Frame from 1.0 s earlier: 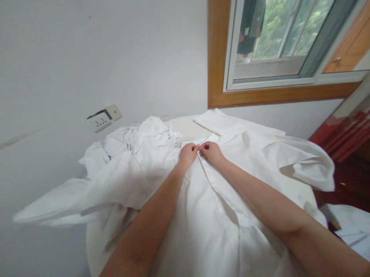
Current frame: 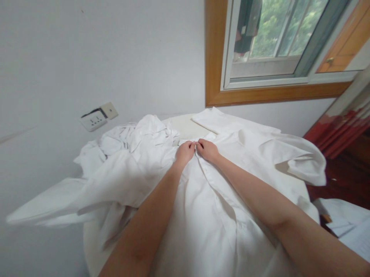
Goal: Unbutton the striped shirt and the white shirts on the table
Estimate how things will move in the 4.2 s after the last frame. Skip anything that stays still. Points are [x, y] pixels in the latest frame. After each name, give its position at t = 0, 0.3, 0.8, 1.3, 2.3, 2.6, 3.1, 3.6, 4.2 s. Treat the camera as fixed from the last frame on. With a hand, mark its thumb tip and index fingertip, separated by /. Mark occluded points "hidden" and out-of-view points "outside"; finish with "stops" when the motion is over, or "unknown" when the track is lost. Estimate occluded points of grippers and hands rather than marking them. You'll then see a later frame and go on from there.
left hand: [194, 143]/[195, 148] [195, 144]/[196, 148] [190, 145]/[193, 140] [193, 149]/[194, 143] [208, 171]/[209, 170] [209, 171]/[209, 170] [207, 170]/[207, 174] stops
right hand: [197, 143]/[198, 148] [199, 143]/[200, 149] [203, 138]/[202, 142] [205, 145]/[206, 137] [214, 169]/[215, 171] [214, 168]/[216, 169] [212, 169]/[212, 169] [212, 169]/[210, 170] [208, 171]/[209, 169]

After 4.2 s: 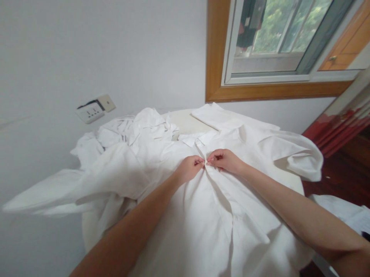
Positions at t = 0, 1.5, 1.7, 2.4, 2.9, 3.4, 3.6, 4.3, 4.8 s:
left hand: [204, 163]/[205, 166] [204, 161]/[201, 168] [201, 163]/[202, 168] [201, 162]/[202, 167] [202, 164]/[202, 167] [195, 157]/[195, 151] [195, 158]/[195, 149] [176, 138]/[177, 140] [177, 133]/[178, 133]
right hand: [207, 165]/[208, 163] [208, 159]/[211, 167] [204, 162]/[206, 163] [205, 160]/[207, 164] [205, 157]/[208, 164] [213, 153]/[210, 151] [207, 162]/[206, 151] [224, 129]/[225, 129] [231, 120]/[231, 120]

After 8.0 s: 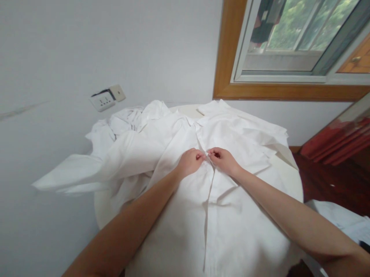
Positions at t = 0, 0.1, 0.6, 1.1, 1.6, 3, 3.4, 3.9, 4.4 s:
left hand: [204, 157]/[203, 160] [203, 157]/[203, 160] [201, 157]/[203, 161] [201, 155]/[201, 160] [200, 155]/[200, 161] [201, 158]/[200, 160] [199, 155]/[198, 152] [195, 154]/[195, 145] [195, 151]/[196, 142]
right hand: [209, 157]/[206, 158] [209, 157]/[206, 158] [208, 158]/[205, 160] [205, 159]/[205, 158] [207, 160]/[204, 160] [204, 152]/[206, 159] [209, 151]/[209, 158] [217, 159]/[215, 148] [219, 159]/[215, 153]

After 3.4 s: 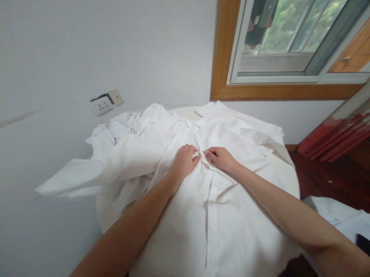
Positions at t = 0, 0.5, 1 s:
left hand: [199, 155]/[197, 152] [194, 154]/[194, 146] [194, 151]/[194, 143]
right hand: [208, 151]/[208, 157] [216, 158]/[214, 148] [218, 159]/[214, 153]

